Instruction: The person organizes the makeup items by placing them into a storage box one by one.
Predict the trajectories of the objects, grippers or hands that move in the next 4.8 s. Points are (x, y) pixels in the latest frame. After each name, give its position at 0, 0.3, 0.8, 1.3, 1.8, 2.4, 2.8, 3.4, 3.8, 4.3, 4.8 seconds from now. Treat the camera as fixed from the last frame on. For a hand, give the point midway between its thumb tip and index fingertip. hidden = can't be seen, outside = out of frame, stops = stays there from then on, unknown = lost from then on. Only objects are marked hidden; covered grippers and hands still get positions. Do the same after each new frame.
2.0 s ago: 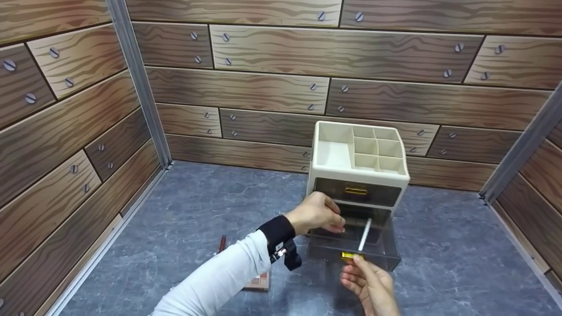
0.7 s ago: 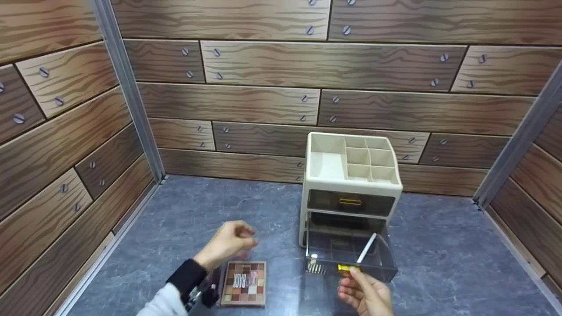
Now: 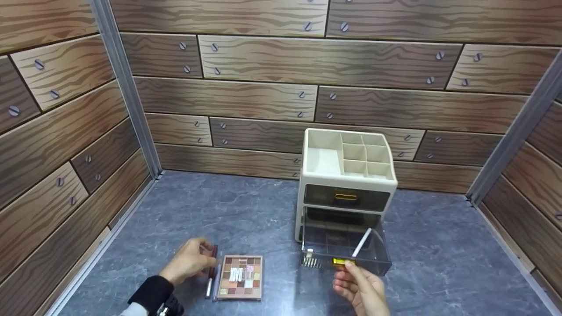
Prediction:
red makeup pencil with silver cap: (212, 271) (212, 271) (216, 272) (216, 271) (216, 267) (219, 261) (228, 252) (244, 242) (266, 235) (280, 233) (295, 230)
left hand: (227, 256) (222, 264) (224, 269) (223, 271) (224, 269) (229, 261) (236, 253) (253, 243) (274, 239) (286, 236) (302, 233)

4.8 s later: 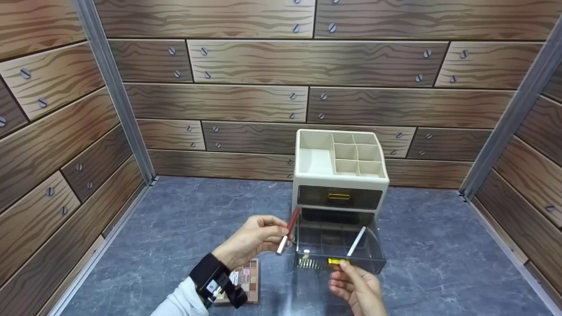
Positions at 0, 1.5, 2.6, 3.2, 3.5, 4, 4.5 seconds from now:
red makeup pencil with silver cap: (288, 231) (318, 229) (333, 231) (350, 242) stops
left hand: (296, 234) (325, 232) (338, 234) (345, 231) (342, 227) (314, 217) (279, 221)

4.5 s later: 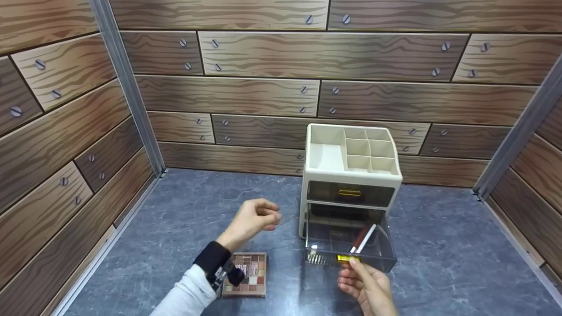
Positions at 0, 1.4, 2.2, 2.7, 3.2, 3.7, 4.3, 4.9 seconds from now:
lavender makeup pencil: hidden (220, 281) (221, 274) (219, 275) (216, 271) (227, 254) (237, 243) (260, 235)
left hand: (288, 216) (241, 250) (236, 260) (234, 262) (229, 258) (238, 246) (250, 234) (274, 226)

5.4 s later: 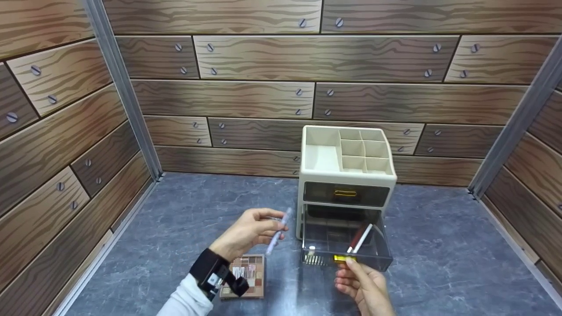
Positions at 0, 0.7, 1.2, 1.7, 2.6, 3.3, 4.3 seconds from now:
lavender makeup pencil: (278, 232) (304, 229) (321, 227) (329, 226) (337, 228) stops
left hand: (292, 225) (318, 224) (332, 224) (342, 226) (348, 224) (346, 205) (314, 150)

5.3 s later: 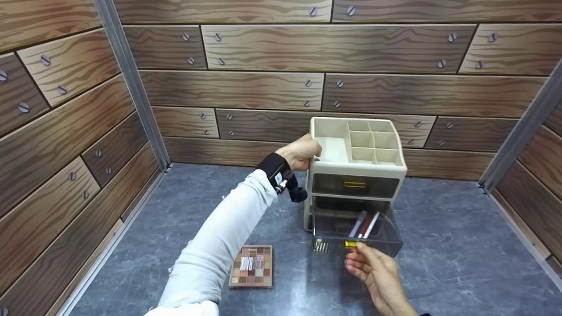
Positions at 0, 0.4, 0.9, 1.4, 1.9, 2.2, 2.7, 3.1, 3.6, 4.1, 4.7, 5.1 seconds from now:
translucent drawer with gold handle: (355, 229) (351, 222) (350, 218) (350, 211) stops
translucent drawer with gold handle: hidden hidden hidden (329, 224) (329, 224) (329, 224) (343, 226) (343, 225) (345, 231) (346, 236) (346, 246) (347, 249)
right hand: (361, 246) (358, 234) (357, 225) (355, 214) (354, 207) (353, 212) (350, 226) (351, 226) (352, 238) (353, 246) (350, 262) (351, 265)

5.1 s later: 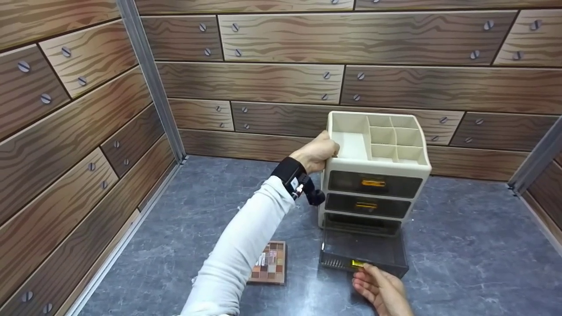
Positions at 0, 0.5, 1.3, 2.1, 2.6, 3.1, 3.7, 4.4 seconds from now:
eyeshadow palette: (268, 262) (268, 262) (268, 262) (270, 263) (271, 262) (275, 258) (290, 246) (316, 240)
left hand: (351, 154) (333, 144) (311, 213) (284, 265) (284, 265) (286, 261) (302, 249) (329, 245)

